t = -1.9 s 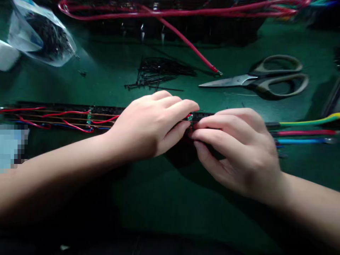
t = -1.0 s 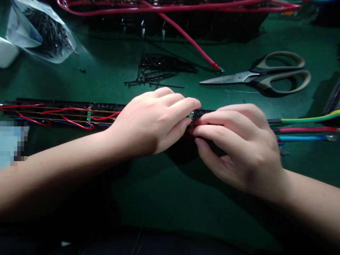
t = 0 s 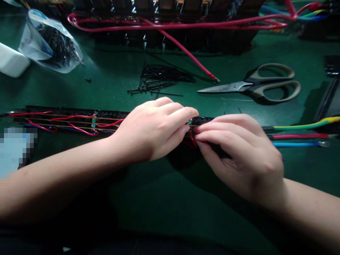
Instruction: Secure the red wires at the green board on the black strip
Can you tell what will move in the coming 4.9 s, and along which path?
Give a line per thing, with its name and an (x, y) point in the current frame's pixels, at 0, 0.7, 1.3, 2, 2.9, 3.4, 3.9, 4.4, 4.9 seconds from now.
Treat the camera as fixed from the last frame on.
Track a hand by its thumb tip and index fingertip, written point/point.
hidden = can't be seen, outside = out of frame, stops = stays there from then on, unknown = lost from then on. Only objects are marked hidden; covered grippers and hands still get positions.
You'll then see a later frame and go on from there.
left hand: (186, 124)/(194, 116) (186, 121)/(193, 124) (177, 111)/(185, 114) (183, 119)/(191, 126) (186, 123)/(194, 129) (188, 122)/(197, 129) (189, 124)/(198, 133) (187, 126)/(195, 133) (186, 126)/(195, 133)
right hand: (199, 140)/(193, 144) (202, 135)/(196, 139) (202, 137)/(198, 140) (202, 137)/(204, 131) (202, 134)/(203, 130) (201, 134)/(202, 130) (201, 136)/(197, 135) (202, 136)/(196, 139) (201, 139)/(195, 139)

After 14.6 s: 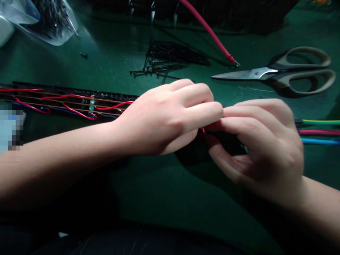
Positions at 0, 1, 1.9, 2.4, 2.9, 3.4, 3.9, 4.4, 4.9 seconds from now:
left hand: (203, 117)/(206, 122) (200, 117)/(206, 124) (198, 118)/(205, 127) (199, 108)/(202, 124) (198, 104)/(200, 122) (196, 110)/(201, 125) (195, 117)/(200, 128) (194, 117)/(196, 128) (192, 115)/(207, 127)
right hand: (207, 136)/(210, 132) (208, 136)/(211, 133) (210, 136)/(208, 134) (208, 135)/(203, 132) (208, 136)/(204, 132) (209, 134)/(207, 133) (211, 135)/(209, 129) (212, 135)/(211, 125) (212, 135)/(215, 120)

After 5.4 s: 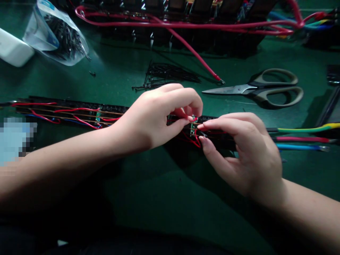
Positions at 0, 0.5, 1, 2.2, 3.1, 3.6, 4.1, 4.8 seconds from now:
thin red wire: (190, 120) (191, 120) (197, 135) (197, 135) (197, 139) (197, 138) (197, 137) (195, 133)
left hand: (185, 117)/(194, 118) (188, 117)/(192, 118) (188, 119)/(194, 127) (188, 118)/(198, 128) (198, 123)/(198, 130) (203, 129)/(201, 132) (195, 117)/(200, 123) (191, 119)/(198, 125)
right hand: (200, 140)/(201, 128) (203, 135)/(197, 137) (203, 131)/(198, 131) (206, 132)/(202, 131) (203, 131)/(201, 131) (206, 129)/(206, 132) (208, 127)/(204, 129) (209, 132)/(196, 134)

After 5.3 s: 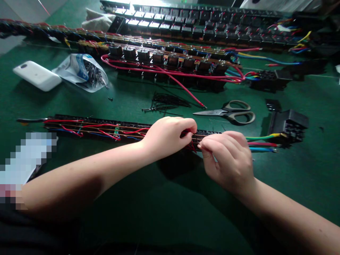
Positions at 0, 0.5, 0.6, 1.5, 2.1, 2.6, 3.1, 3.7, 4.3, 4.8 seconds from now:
thin red wire: (192, 136) (191, 128) (193, 128) (194, 131) (193, 129) (192, 131) (185, 133) stops
left hand: (187, 132)/(192, 135) (191, 132)/(188, 133) (191, 134)/(188, 132) (200, 152)/(191, 134) (200, 152)/(189, 136) (194, 137)/(188, 137) (163, 118)/(163, 115) (160, 118)/(161, 119) (160, 116)/(162, 119) (156, 115)/(158, 115)
right hand: (204, 145)/(198, 148) (194, 119)/(198, 119) (194, 118)/(198, 117) (195, 119)/(198, 117) (195, 126)/(190, 129) (191, 128)/(191, 132) (192, 123)/(193, 129) stops

